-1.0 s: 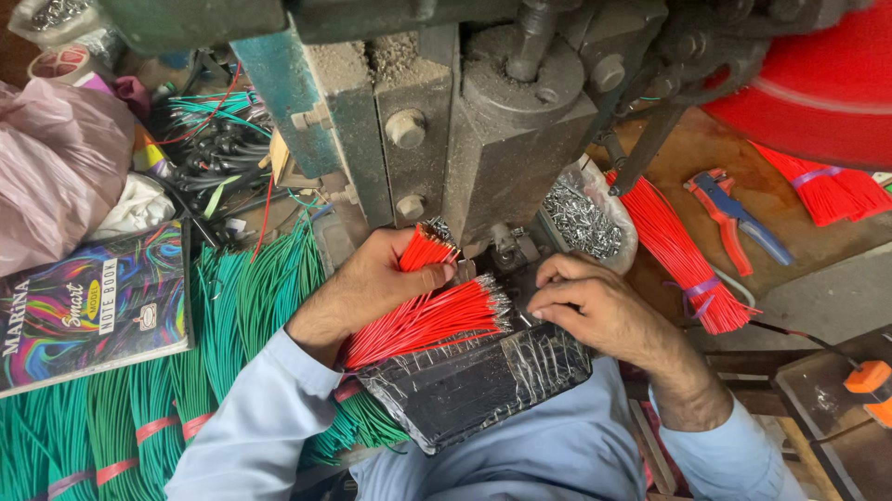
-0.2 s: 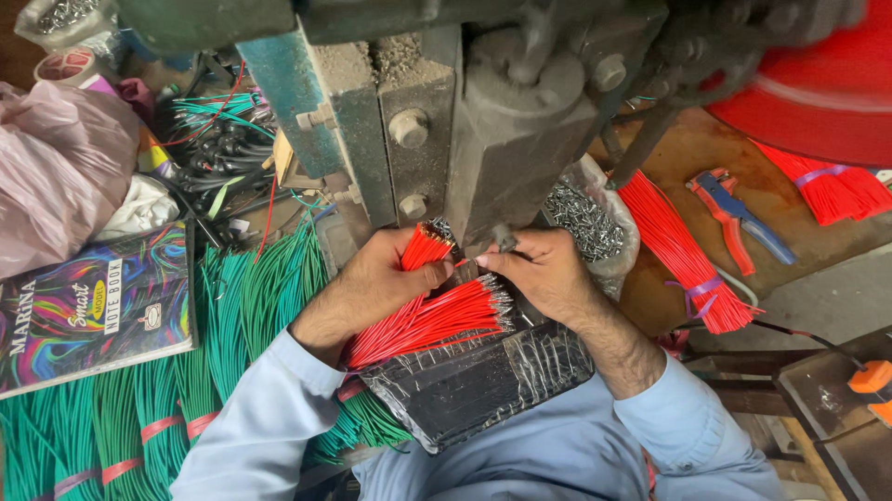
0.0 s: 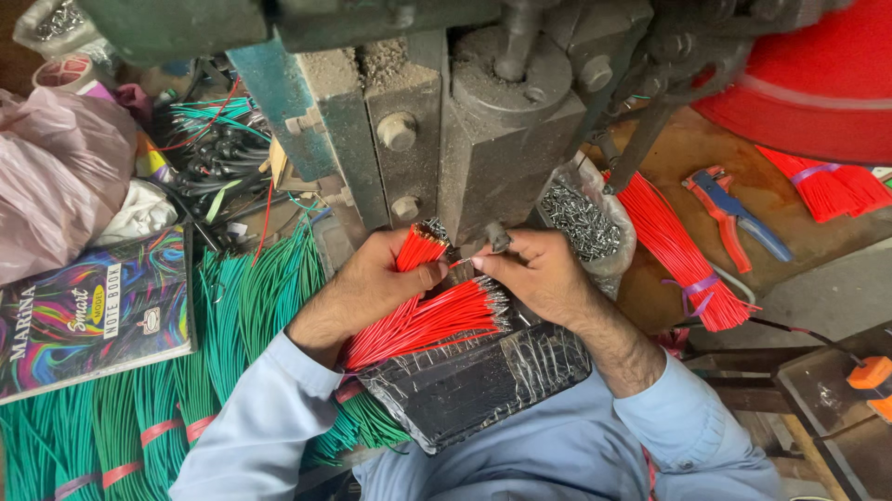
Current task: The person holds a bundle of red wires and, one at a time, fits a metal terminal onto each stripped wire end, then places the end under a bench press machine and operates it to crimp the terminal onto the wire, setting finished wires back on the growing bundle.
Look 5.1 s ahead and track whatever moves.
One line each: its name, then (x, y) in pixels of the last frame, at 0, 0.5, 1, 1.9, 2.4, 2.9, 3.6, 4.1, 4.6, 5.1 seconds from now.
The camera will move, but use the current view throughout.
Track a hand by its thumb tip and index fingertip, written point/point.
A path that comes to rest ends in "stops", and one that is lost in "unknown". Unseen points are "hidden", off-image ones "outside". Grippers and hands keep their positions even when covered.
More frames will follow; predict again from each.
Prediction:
left hand: (446, 270)/(444, 269) (449, 279)/(446, 273) (447, 271)/(447, 271) (449, 274)/(451, 272) (445, 271)/(445, 272) (443, 269)/(445, 269) (443, 270)/(439, 270) (452, 296)/(451, 278) (445, 290)/(451, 276) (445, 281)/(448, 275)
right hand: (482, 265)/(480, 260) (542, 299)/(540, 290) (492, 262)/(490, 257) (531, 319)/(524, 302) (501, 257)/(492, 253) (487, 255)/(485, 252) (480, 261)/(480, 257) (545, 241)/(535, 229) (593, 224)/(587, 214) (548, 312)/(535, 302)

